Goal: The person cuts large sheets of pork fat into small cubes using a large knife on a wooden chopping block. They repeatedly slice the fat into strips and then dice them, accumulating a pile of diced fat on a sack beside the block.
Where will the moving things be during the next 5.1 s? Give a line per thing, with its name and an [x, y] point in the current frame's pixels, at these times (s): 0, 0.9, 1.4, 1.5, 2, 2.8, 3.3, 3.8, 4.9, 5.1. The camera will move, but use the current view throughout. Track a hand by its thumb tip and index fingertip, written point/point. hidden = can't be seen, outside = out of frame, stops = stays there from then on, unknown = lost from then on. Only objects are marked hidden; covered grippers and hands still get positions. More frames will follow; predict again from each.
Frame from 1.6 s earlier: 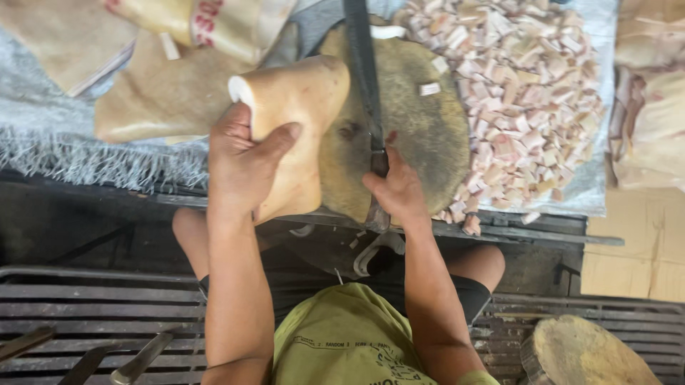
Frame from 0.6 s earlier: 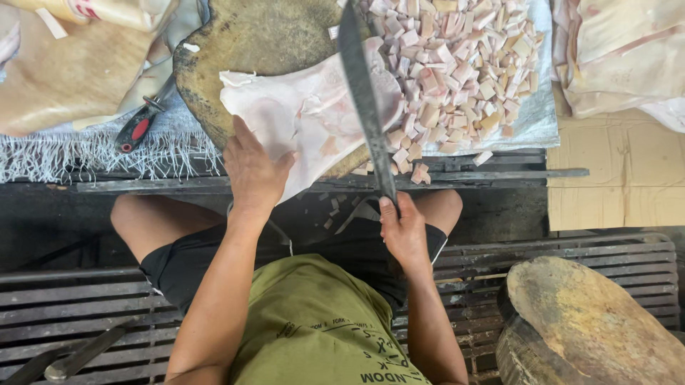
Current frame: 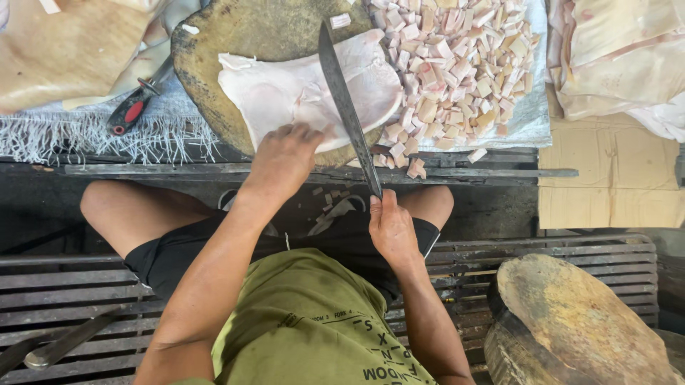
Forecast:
large knife: [348, 115] [382, 117] [338, 123] [349, 109] [337, 112] [350, 125] [431, 121] [415, 127] [408, 123] [415, 120]
large pork fat sheet: [305, 98] [311, 90] [307, 111] [305, 113] [306, 105] [265, 102] [254, 20] [221, 16] stops
small square pork fat slab: hidden hidden hidden hidden hidden [377, 103] [377, 103] [381, 101] [280, 64] [309, 82]
left hand: [310, 156]/[319, 135] [302, 139]/[296, 122] [304, 179]/[302, 163] [304, 179]/[302, 162] [301, 174]/[295, 155] [248, 126]/[244, 111] outside [366, 92]/[342, 61] [273, 67]/[254, 40] [319, 90]/[300, 60]
right hand: [372, 197]/[380, 194] [399, 211]/[405, 215] [366, 200]/[375, 207] [381, 199]/[387, 204] [366, 202]/[378, 204] [372, 207]/[379, 219] [409, 204]/[405, 214] [403, 201]/[399, 199] [395, 204]/[404, 179] [397, 204]/[417, 172]

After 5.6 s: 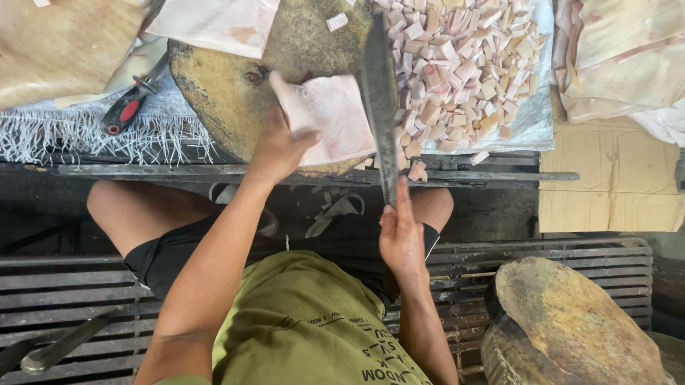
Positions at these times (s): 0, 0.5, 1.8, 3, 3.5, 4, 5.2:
large knife: [382, 118] [350, 114] [435, 111] [363, 125] [392, 109] [455, 95] [351, 100]
small square pork fat slab: [326, 120] [311, 128] [319, 133] [303, 156] [329, 129] [330, 128] [316, 129]
pork fat strip: hidden hidden [354, 117] [378, 126] [408, 124] stops
left hand: [314, 134]/[293, 114] [310, 149]/[287, 122] [307, 153]/[296, 127] [296, 163]/[301, 132] [306, 121]/[299, 93] [295, 121]/[293, 100] [308, 105]/[304, 91]
right hand: [389, 211]/[407, 178] [377, 202]/[388, 165] [416, 221]/[448, 195] [394, 211]/[400, 176] [397, 215]/[414, 181] [437, 216]/[465, 189] [379, 177]/[384, 140]

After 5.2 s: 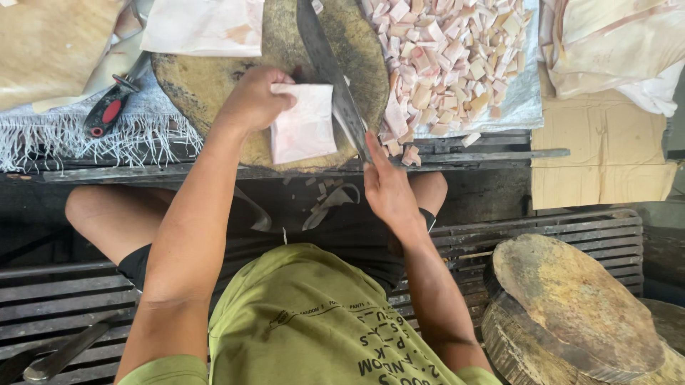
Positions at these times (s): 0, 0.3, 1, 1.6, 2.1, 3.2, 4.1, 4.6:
large knife: [338, 91] [375, 87] [373, 96] [354, 94] [349, 106] hidden [322, 116] [418, 103]
small square pork fat slab: [303, 122] [304, 121] [322, 124] [322, 124] [312, 137] [326, 127] [311, 129] hidden
left hand: [295, 98]/[290, 83] [293, 101]/[289, 88] [314, 104]/[315, 92] [299, 110]/[292, 92] [295, 130]/[283, 119] [302, 163]/[309, 138] [301, 157]/[301, 122] [314, 165]/[328, 103]
right hand: [371, 167]/[375, 130] [393, 191]/[411, 153] [381, 194]/[397, 160] [379, 198]/[396, 162] [370, 202]/[382, 167] [390, 200]/[409, 169] [362, 207]/[364, 170] [406, 198]/[427, 162]

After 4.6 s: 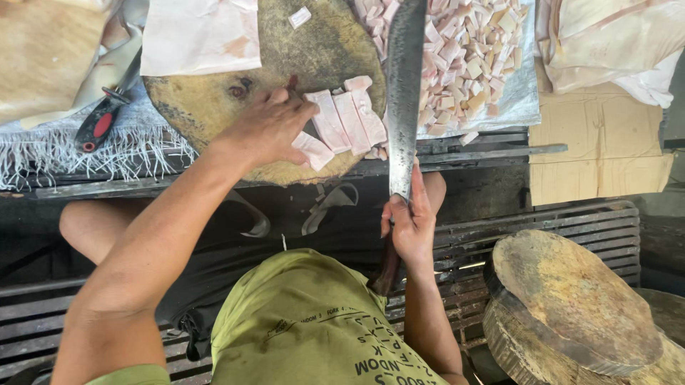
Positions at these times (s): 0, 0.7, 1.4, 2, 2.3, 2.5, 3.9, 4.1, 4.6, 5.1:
large knife: [404, 107] [429, 125] [435, 122] [425, 119] [386, 101] [456, 88] [395, 91] [385, 92] [364, 99] [342, 116]
pork fat strip: [386, 116] [386, 116] [386, 116] [359, 121] [335, 137] [332, 135] [341, 131] [345, 130] [344, 130] [337, 129]
left hand: [302, 173]/[314, 110] [310, 138]/[328, 115] [387, 78]/[381, 72] [338, 122]/[341, 106] [304, 140]/[307, 127] [302, 142]/[304, 129] [318, 138]/[318, 125] [321, 135]/[321, 125] [326, 130]/[325, 122] [318, 131]/[312, 114]
right hand: [396, 202]/[415, 165] [412, 200]/[432, 174] [414, 199]/[433, 172] [408, 206]/[428, 174] [394, 199]/[410, 165] [426, 203]/[456, 180] [404, 213]/[424, 179] [402, 202]/[403, 199] [391, 209]/[408, 178] [372, 217]/[378, 179]

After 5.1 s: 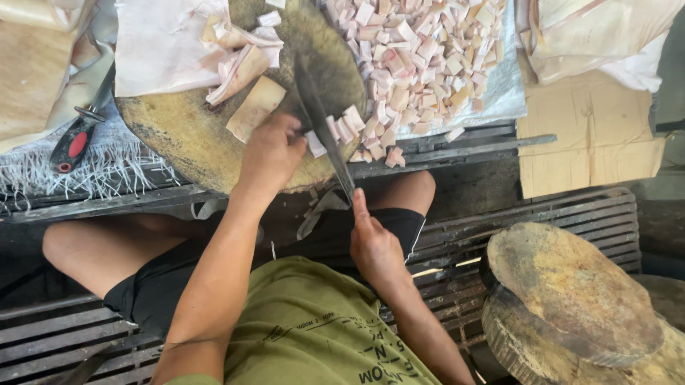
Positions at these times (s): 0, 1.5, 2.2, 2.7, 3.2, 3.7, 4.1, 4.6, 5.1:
large knife: [322, 128] [473, 99] [473, 100] [390, 105] [381, 105] [374, 109] [330, 131] [353, 115] [368, 125]
pork fat strip: [256, 108] [313, 144] [313, 139] [314, 143] [310, 147] [305, 150] hidden hidden hidden
pork fat strip: [238, 75] [238, 75] [238, 75] [238, 75] [238, 75] [238, 75] [247, 80] [231, 91] [315, 148]
left hand: [300, 144]/[293, 128] [291, 148]/[290, 137] [292, 147]/[299, 138] [297, 146]/[299, 131] [299, 148]/[296, 136] [298, 146]/[293, 135] [271, 131]/[259, 100] [234, 97]/[220, 82] [299, 170]/[311, 150]
right hand: [360, 227]/[363, 189] [420, 221]/[454, 204] [424, 223]/[461, 204] [409, 224]/[429, 190] [402, 225]/[420, 192] [395, 232]/[408, 203] [371, 234]/[378, 197] [384, 200]/[389, 167] [384, 213]/[395, 177]

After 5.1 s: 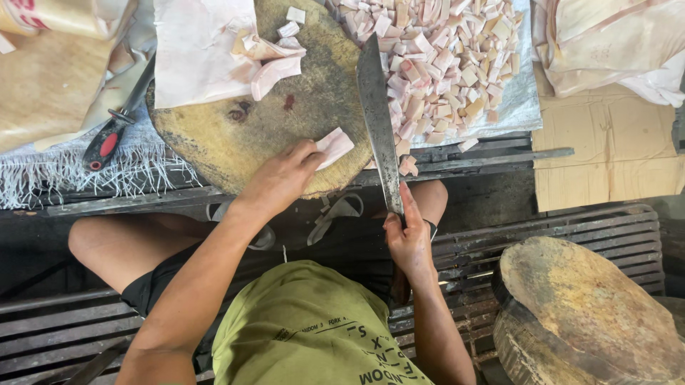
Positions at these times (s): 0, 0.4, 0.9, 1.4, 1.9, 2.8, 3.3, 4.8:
large knife: [380, 126] [433, 107] [415, 107] [377, 113] [374, 117] [373, 123] [380, 117] [347, 124]
pork fat strip: [330, 149] [325, 150] [322, 155] [323, 153] [317, 155] hidden hidden hidden
pork fat strip: [274, 75] [274, 75] [274, 75] [274, 75] [274, 75] [265, 81] [333, 149] [323, 153]
left hand: [311, 170]/[323, 150] [300, 179]/[310, 158] [298, 184]/[307, 167] [294, 177]/[311, 160] [304, 176]/[306, 161] [262, 89]/[260, 75] [317, 154]/[314, 142] [314, 156]/[310, 149]
right hand: [393, 214]/[406, 178] [403, 224]/[430, 211] [400, 224]/[426, 206] [385, 227]/[402, 200] [384, 239]/[403, 204] [401, 208]/[407, 177] [398, 210]/[408, 175] [386, 230]/[392, 195]

